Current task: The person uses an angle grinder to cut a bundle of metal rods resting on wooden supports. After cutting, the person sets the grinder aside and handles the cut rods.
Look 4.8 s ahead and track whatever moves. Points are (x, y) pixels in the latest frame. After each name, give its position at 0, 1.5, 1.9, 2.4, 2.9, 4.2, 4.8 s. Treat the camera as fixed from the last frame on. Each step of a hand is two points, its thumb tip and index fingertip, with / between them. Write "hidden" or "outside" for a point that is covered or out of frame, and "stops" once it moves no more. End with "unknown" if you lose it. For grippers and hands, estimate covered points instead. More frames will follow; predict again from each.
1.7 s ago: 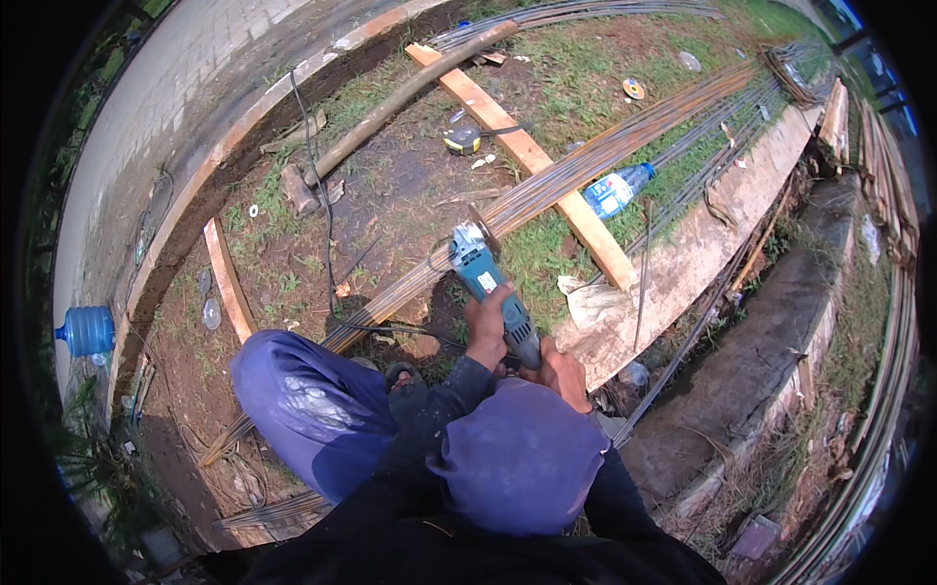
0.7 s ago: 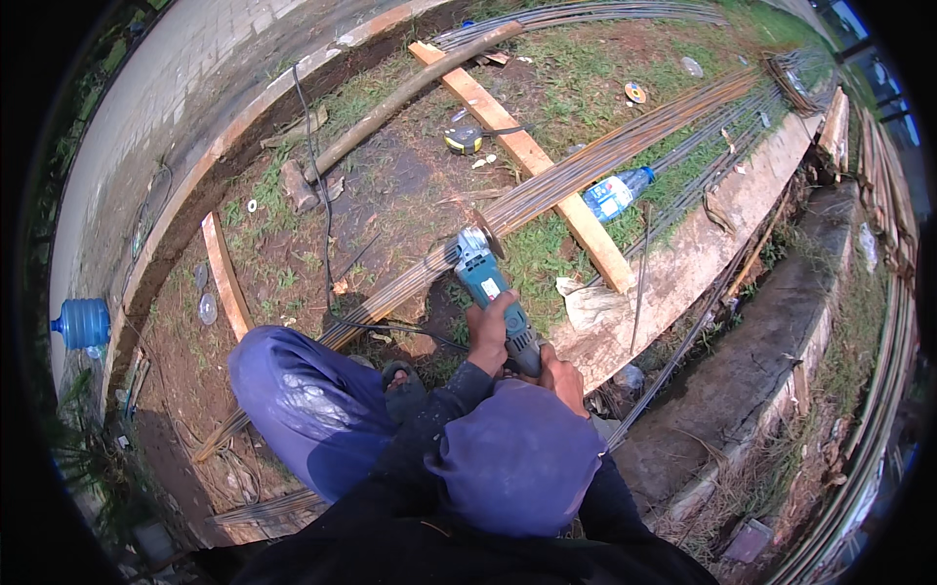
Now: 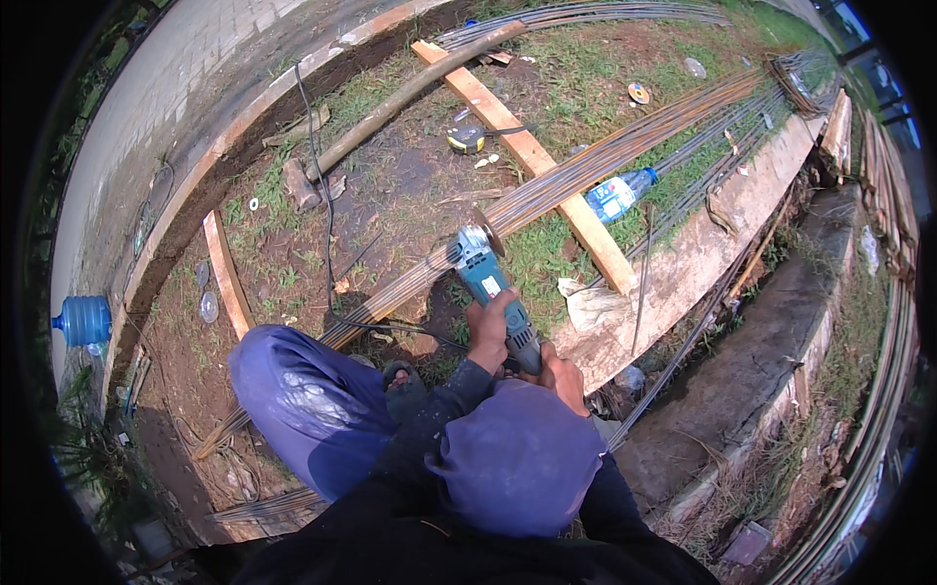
left hand: (512, 291)/(511, 289) (509, 282)/(509, 286) (506, 279)/(507, 284) (500, 274)/(501, 279) (498, 267)/(499, 272) (498, 269)/(499, 273) (508, 284)/(509, 288)
right hand: (524, 375)/(544, 354) (527, 369)/(544, 355) (526, 368)/(542, 352) (523, 363)/(540, 345) (521, 354)/(537, 337) (523, 357)/(539, 338) (526, 371)/(545, 350)

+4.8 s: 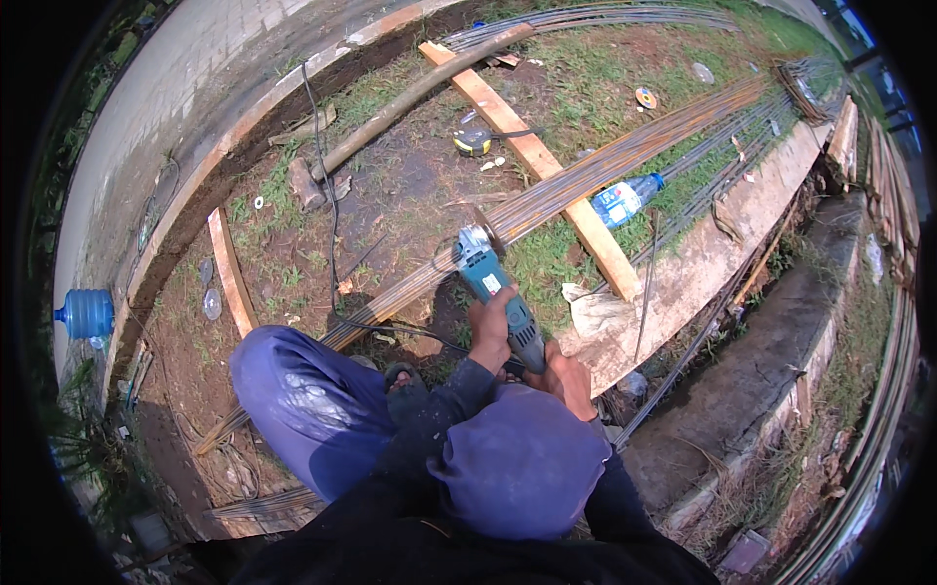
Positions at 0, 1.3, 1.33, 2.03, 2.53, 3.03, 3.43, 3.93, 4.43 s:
teal angle grinder: (490, 285) (492, 295) (492, 295) (492, 287) (493, 287) (491, 288) (492, 287) (512, 277) (566, 316)
left hand: (512, 288)/(513, 291) (515, 297)/(514, 302) (515, 296)/(514, 301) (513, 289)/(512, 293) (514, 289)/(514, 292) (514, 288)/(513, 293) (514, 288)/(512, 292) (536, 291)/(526, 289) (575, 343)/(581, 339)
right hand: (528, 376)/(548, 355) (530, 381)/(549, 367) (531, 381)/(549, 367) (532, 375)/(549, 359) (535, 377)/(551, 354) (534, 376)/(551, 353) (534, 375)/(551, 352) (529, 370)/(558, 333) (545, 408)/(563, 392)

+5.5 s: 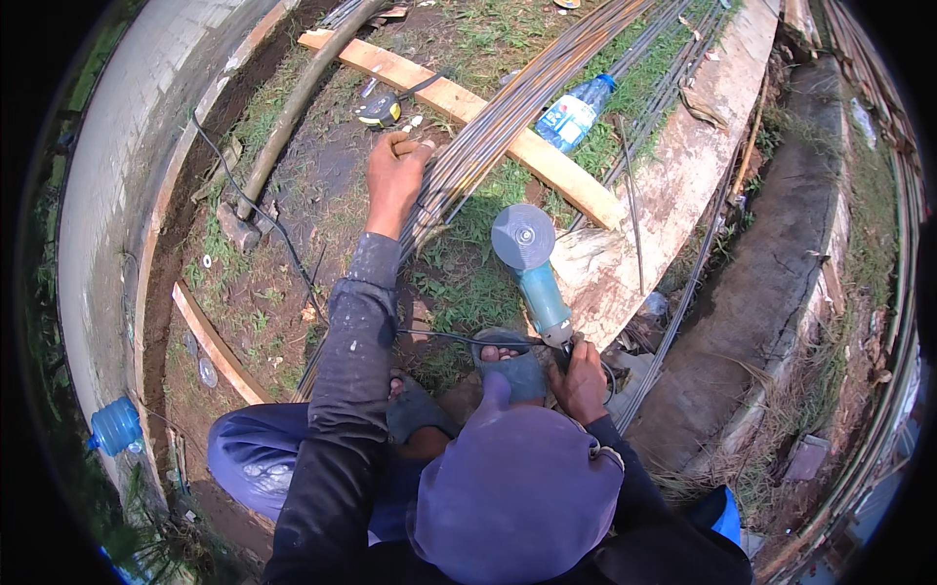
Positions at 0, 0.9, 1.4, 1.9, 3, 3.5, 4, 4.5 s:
bunch of long rusty metal rods: (539, 78) (536, 79) (513, 86) (509, 91) (483, 80) (488, 83) (461, 99) (434, 85)
short thin metal rod: (632, 205) (630, 182) (641, 193) (605, 229) (504, 216) (523, 155) (460, 110) (421, 90)
left hand: (428, 145)/(408, 138) (475, 175)/(459, 128) (461, 161)/(448, 133) (461, 159)/(453, 139) (451, 149)/(448, 126) (446, 155)/(439, 131) (435, 163)/(421, 127) (431, 112)/(428, 80)
right hand: (554, 366)/(576, 341) (647, 253)/(655, 250) (664, 266)/(668, 262) (664, 278)/(666, 275) (557, 268)/(565, 279) (578, 182)/(585, 185) (501, 90)/(502, 86) (413, 45)/(423, 36)

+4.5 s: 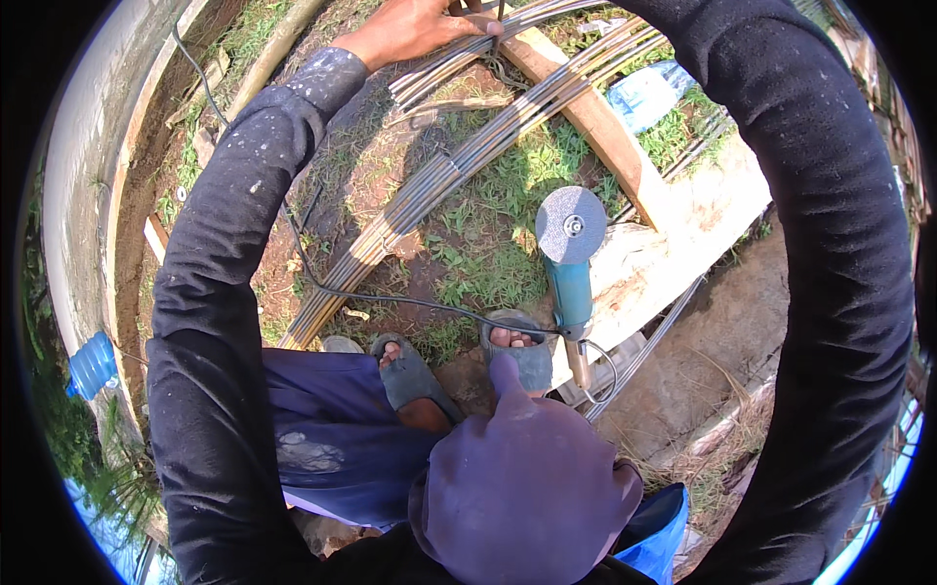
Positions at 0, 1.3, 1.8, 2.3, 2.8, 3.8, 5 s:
teal angle grinder: (570, 273) (562, 260) (564, 249) (562, 230) (559, 234) (575, 210) (541, 181)
bunch of long rusty metal rods: (524, 18) (556, 8) stops
left hand: (489, 43)/(491, 2) (438, 198)/(408, 181) (423, 172)/(368, 155) (568, 316)/(556, 286) (590, 311)/(587, 283) (567, 300)/(553, 261) (407, 227)/(373, 202)
right hand: outside (560, 340)/(592, 319) (568, 338)/(592, 329) (559, 343)/(581, 325) (558, 356)/(571, 335) (581, 325)/(599, 300) (574, 280)/(588, 265)

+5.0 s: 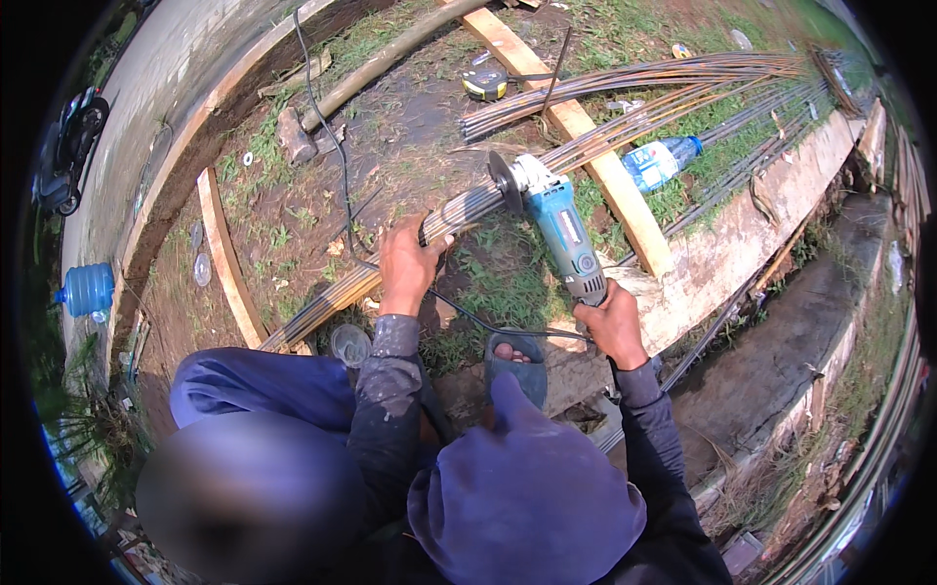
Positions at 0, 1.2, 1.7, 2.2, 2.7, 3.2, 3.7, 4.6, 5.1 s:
teal angle grinder: (561, 227) (565, 209) (568, 205) (568, 206) (572, 211) (578, 215) (568, 204) (575, 211) (578, 218)
right hand: (578, 307)/(591, 299) (585, 291)/(595, 280) (586, 291)/(595, 277) (587, 291)/(596, 277) (590, 295)/(599, 281) (594, 300)/(602, 287) (585, 286)/(595, 276) (593, 296)/(601, 282) (594, 302)/(600, 289)

